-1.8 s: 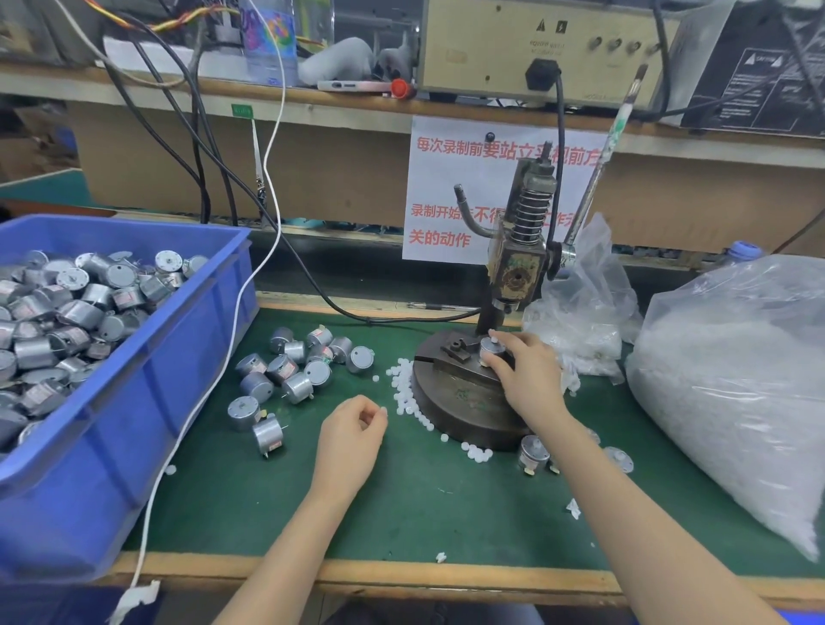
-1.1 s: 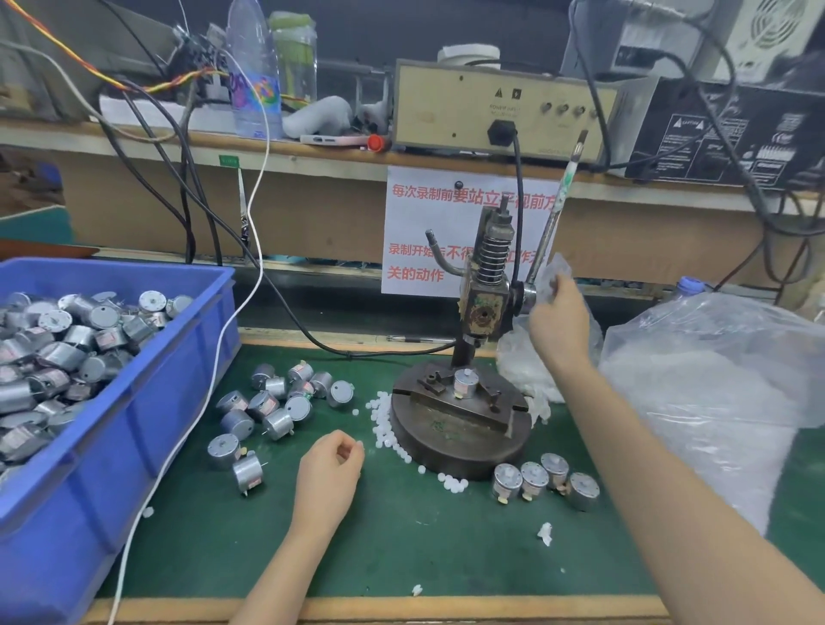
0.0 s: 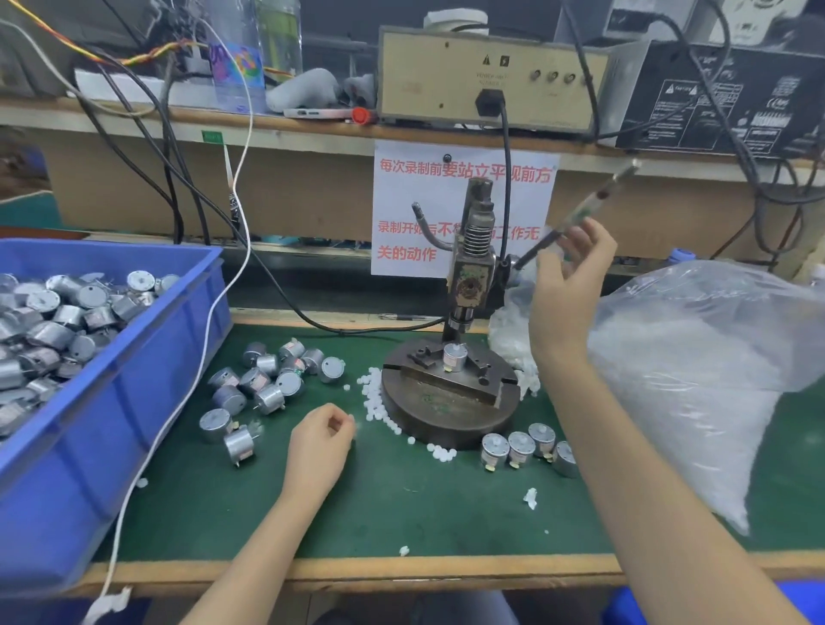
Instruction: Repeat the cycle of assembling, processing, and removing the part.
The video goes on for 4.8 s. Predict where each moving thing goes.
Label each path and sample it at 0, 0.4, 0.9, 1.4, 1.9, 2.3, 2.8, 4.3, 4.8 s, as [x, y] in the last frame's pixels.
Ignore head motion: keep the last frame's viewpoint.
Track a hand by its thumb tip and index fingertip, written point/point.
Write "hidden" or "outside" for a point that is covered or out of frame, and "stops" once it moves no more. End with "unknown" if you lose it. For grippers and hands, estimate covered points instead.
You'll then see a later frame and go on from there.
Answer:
metal press lever: [574, 219] [547, 172] stops
small silver motor: [454, 357] [453, 355] [468, 407] [477, 457] stops
small silver motor: [240, 445] [240, 445] [240, 445] [240, 445] [240, 445] [240, 445] [240, 445] [239, 444] [305, 430]
left hand: [346, 418]/[350, 432] [346, 417]/[349, 431] [351, 416]/[351, 429] [392, 438]/[401, 416] [392, 437]/[398, 417] [374, 433]/[380, 427] [372, 430]/[377, 426] unknown
right hand: [547, 251]/[573, 221] [438, 356]/[454, 339] [452, 407]/[464, 382] [473, 490]/[471, 456] [381, 564]/[370, 535] [399, 539]/[392, 539] [405, 530]/[410, 520] [252, 431]/[243, 417] [241, 432]/[230, 412]

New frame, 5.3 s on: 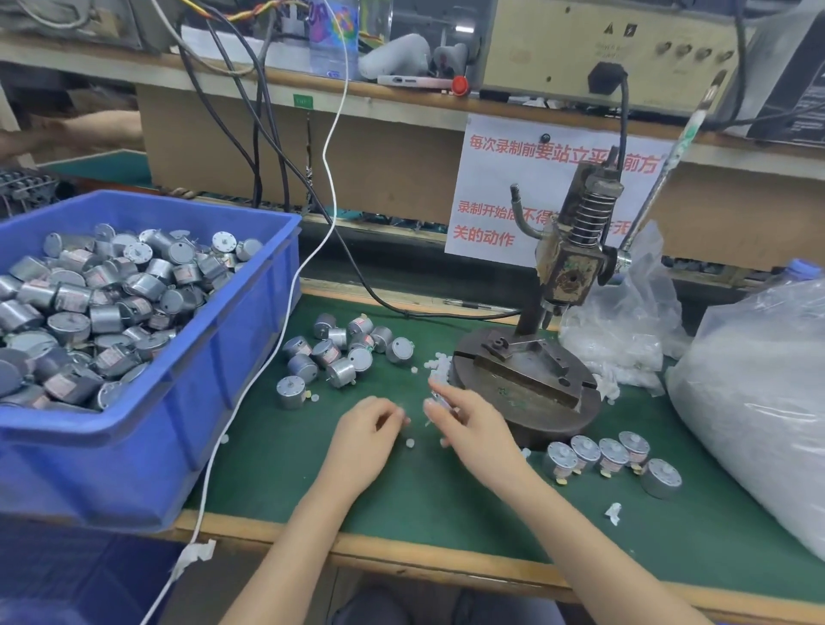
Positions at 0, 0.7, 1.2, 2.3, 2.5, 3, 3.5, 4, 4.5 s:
metal press lever: [674, 157] [674, 157] [674, 157] [674, 157] [674, 157] [674, 157] [674, 157] [744, 184] [713, 159]
small silver motor: [441, 403] [418, 423] [397, 422] [480, 404] [537, 352] stops
left hand: [399, 408]/[408, 423] [391, 406]/[401, 420] [374, 393]/[386, 408] [378, 398]/[389, 411] stops
right hand: [423, 401]/[423, 376] [409, 418]/[410, 382] [393, 429]/[393, 386] [465, 408]/[470, 389] [520, 351]/[535, 336] [522, 348]/[539, 339] [645, 223]/[672, 192] [696, 197]/[708, 180] [660, 257]/[685, 218]

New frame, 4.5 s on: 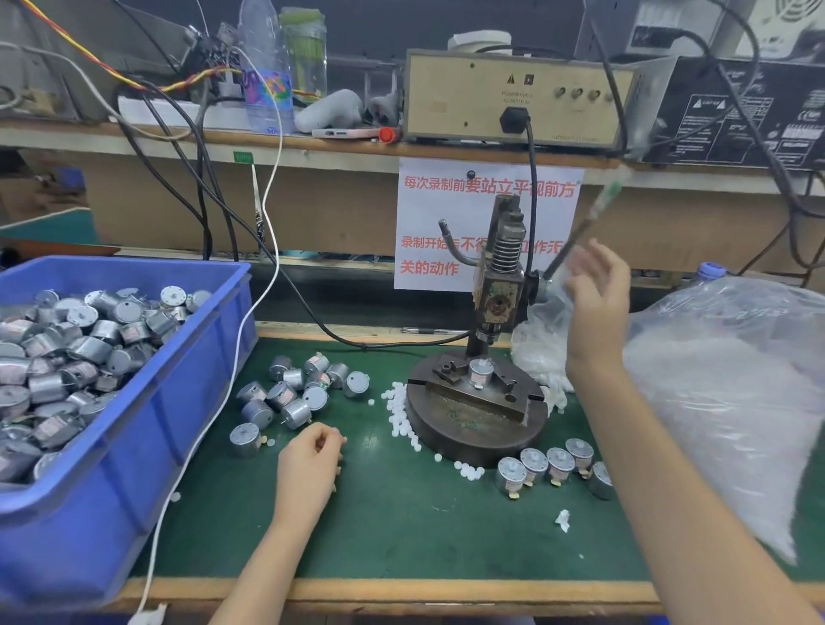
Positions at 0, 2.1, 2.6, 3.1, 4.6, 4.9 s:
small silver motor: [297, 412] [297, 412] [292, 400] [299, 405] [376, 454] [372, 457]
left hand: [333, 436]/[345, 448] [371, 451]/[371, 428] unknown
right hand: [568, 277]/[585, 241] [337, 411]/[333, 393] [305, 413]/[290, 388] [292, 411]/[300, 382] [377, 443]/[375, 406] [371, 450]/[368, 410]

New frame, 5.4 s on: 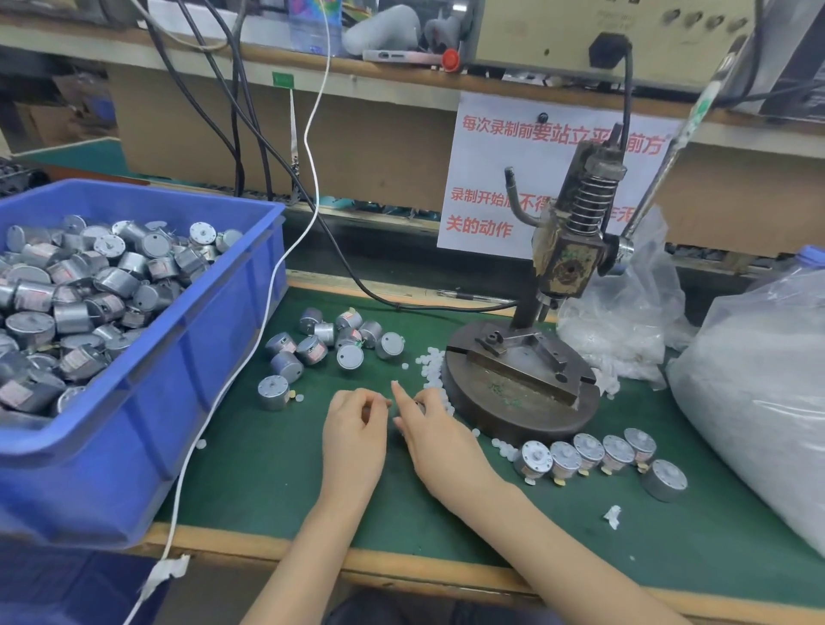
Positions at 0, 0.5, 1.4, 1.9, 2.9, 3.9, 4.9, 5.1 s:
metal press lever: [685, 134] [685, 134] [685, 134] [685, 134] [731, 185] [684, 135] stops
small silver motor: hidden hidden [535, 344] [537, 344] [539, 348] [531, 345] [522, 470] [541, 476]
left hand: [373, 398]/[389, 406] [375, 401]/[386, 406] [372, 403]/[385, 411] [372, 403]/[385, 410] [375, 402]/[388, 412] [397, 415]/[401, 421] [440, 458]/[454, 426] [441, 468]/[457, 437]
right hand: [394, 418]/[394, 377] [399, 418]/[392, 383] [517, 338]/[537, 329] [515, 339]/[539, 332] [685, 179]/[705, 174] [518, 342]/[526, 321] [506, 464]/[490, 438] [532, 489]/[518, 464]

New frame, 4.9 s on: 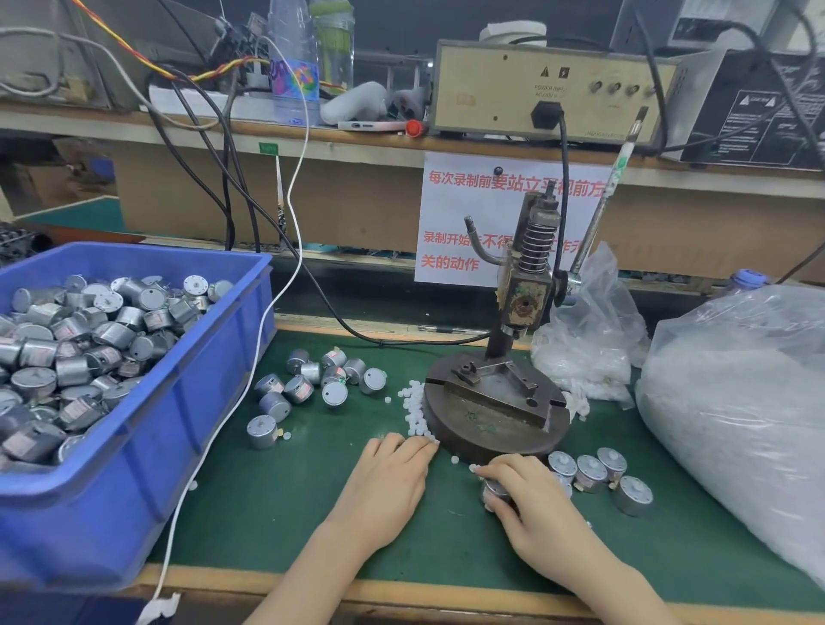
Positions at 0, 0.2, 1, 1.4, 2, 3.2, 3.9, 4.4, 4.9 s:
small silver motor: [495, 491] [514, 497] [531, 491] [539, 489] stops
small silver motor: [334, 394] [334, 394] [334, 394] [333, 395] [359, 398] [368, 461] [369, 460] [364, 466] [364, 467]
left hand: [422, 486]/[434, 455] [424, 496]/[437, 465] [421, 468]/[420, 463] [372, 469]/[370, 471] [364, 461]/[366, 469] [335, 441]/[354, 448] [338, 440]/[356, 449] [345, 447]/[356, 456] [346, 446]/[357, 455]
right hand: [482, 488]/[467, 464] [509, 511]/[495, 487] [481, 495]/[472, 467] [338, 405]/[340, 377] [354, 402]/[354, 377] [363, 451]/[353, 415] stops

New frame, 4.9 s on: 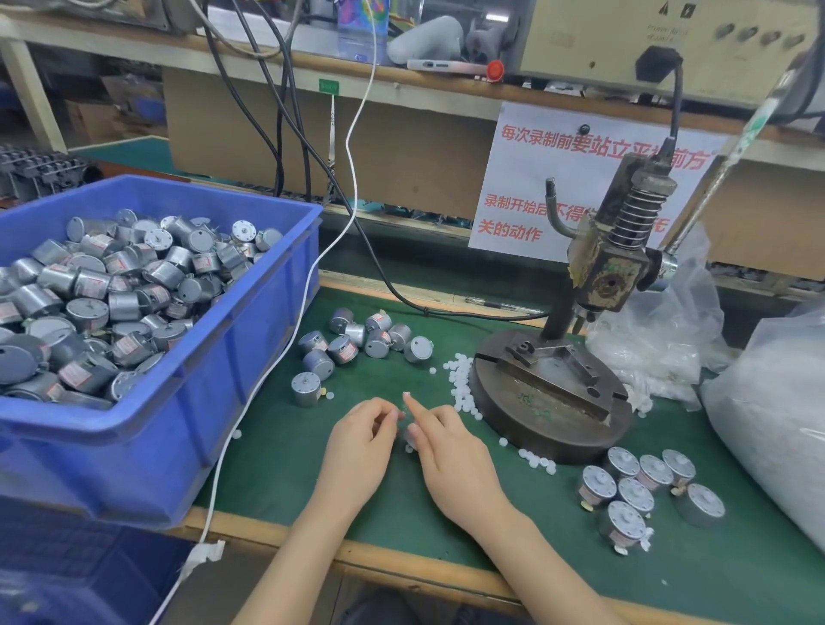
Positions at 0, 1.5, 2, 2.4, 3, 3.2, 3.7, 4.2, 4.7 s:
metal press lever: [735, 152] [735, 152] [735, 152] [735, 152] [735, 152] [735, 152] [730, 159] [787, 184] [741, 160]
small silver motor: [411, 438] [438, 408] [427, 411] [507, 370] [562, 356] stops
left hand: [391, 414]/[403, 424] [443, 425]/[438, 390] [438, 427]/[439, 398] [414, 398]/[428, 389] [405, 392]/[416, 416] [409, 395]/[413, 422] [418, 399]/[408, 427] stops
right hand: [408, 423]/[398, 386] [466, 390]/[438, 402] [418, 429]/[420, 395] [483, 380]/[498, 363] [549, 358]/[587, 329] [547, 358]/[595, 330] [711, 190]/[761, 158] [719, 209]/[757, 179] [670, 320]/[731, 285]

